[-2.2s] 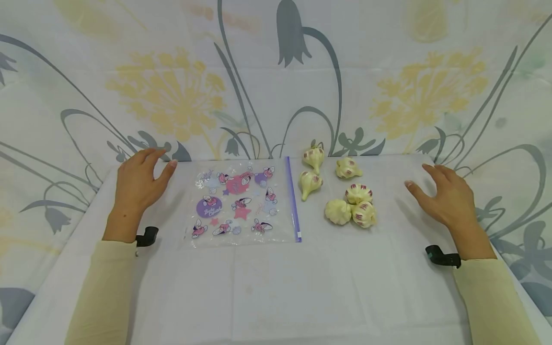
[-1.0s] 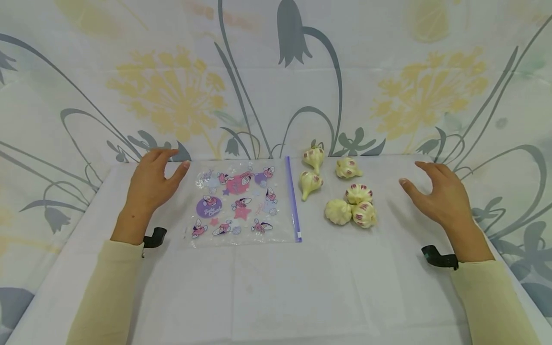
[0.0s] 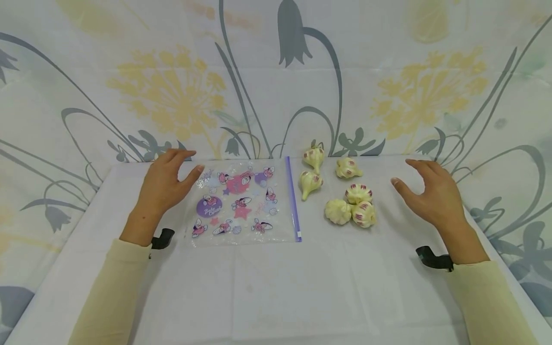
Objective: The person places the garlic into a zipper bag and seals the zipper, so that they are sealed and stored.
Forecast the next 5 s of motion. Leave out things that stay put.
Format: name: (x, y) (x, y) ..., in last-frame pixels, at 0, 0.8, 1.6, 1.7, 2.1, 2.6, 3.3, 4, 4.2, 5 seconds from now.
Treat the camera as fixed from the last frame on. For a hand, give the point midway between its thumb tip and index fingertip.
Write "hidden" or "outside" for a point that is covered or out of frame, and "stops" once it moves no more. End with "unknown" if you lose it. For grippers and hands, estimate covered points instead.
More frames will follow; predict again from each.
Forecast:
left hand: (201, 160) (210, 164) (219, 166) (221, 167) (226, 169) (231, 173) (242, 179) (257, 191) (260, 194) (274, 211)
right hand: (402, 172) (392, 174) (380, 178) (379, 178) (374, 179) (367, 182) (360, 185) (345, 190) (341, 191) (314, 202)

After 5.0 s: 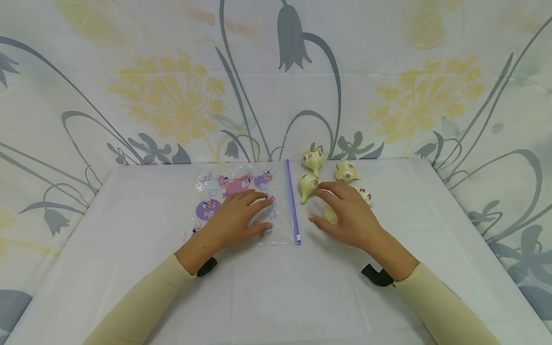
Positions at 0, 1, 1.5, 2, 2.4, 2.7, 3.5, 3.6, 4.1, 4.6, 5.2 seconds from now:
right hand: (313, 205) (297, 212) (293, 216) (294, 219) stops

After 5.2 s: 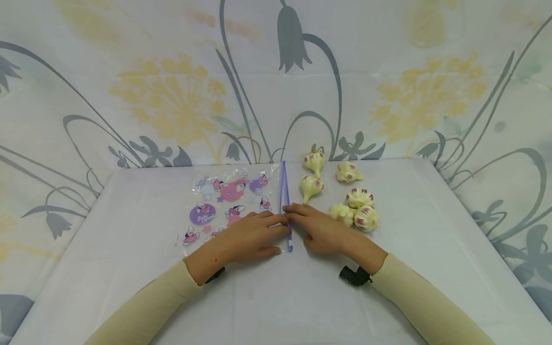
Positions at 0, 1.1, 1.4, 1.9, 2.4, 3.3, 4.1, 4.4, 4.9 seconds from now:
right hand: (299, 222) (298, 224) (298, 224) (298, 225) (299, 225) (304, 214) (329, 194) (339, 188) (353, 185)

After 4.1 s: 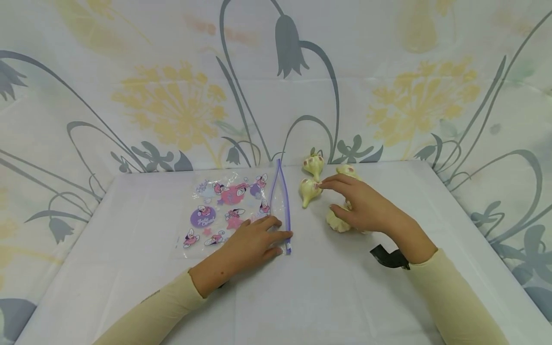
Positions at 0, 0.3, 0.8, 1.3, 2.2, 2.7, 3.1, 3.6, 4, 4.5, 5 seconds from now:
garlic bulb with purple streaks: (351, 204) (351, 204) (351, 204) (351, 204) (359, 201) (363, 200) (366, 201) (368, 200) (370, 198) (369, 197) (364, 194)
right hand: (328, 196) (338, 190) (351, 187) (359, 192) (363, 199) (363, 200) (364, 201) (365, 201) (367, 198) (365, 196) (360, 195)

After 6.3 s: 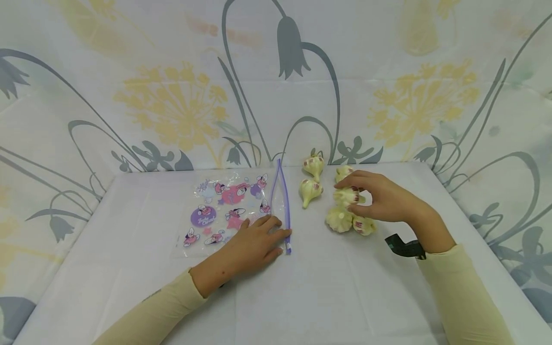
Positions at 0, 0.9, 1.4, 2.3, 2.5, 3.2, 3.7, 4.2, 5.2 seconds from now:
garlic bulb with purple streaks: (347, 196) (325, 193) (312, 192) (293, 187) (289, 190) (282, 198) (281, 199) (279, 203) (275, 201)
right hand: (343, 198) (322, 195) (311, 195) (291, 189) (286, 192) (281, 198) (283, 200) (279, 204) (277, 199)

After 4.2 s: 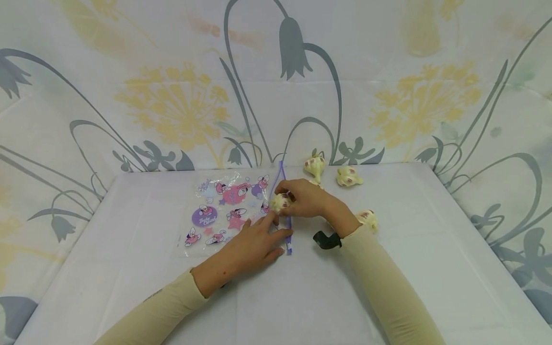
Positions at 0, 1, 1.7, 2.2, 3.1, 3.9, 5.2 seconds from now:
garlic bulb with purple streaks: (280, 203) (276, 202) (270, 196) (265, 199) (262, 194) (255, 187) (254, 187)
right hand: (281, 204) (278, 199) (271, 196) (271, 193) (271, 197) (268, 195) (288, 200)

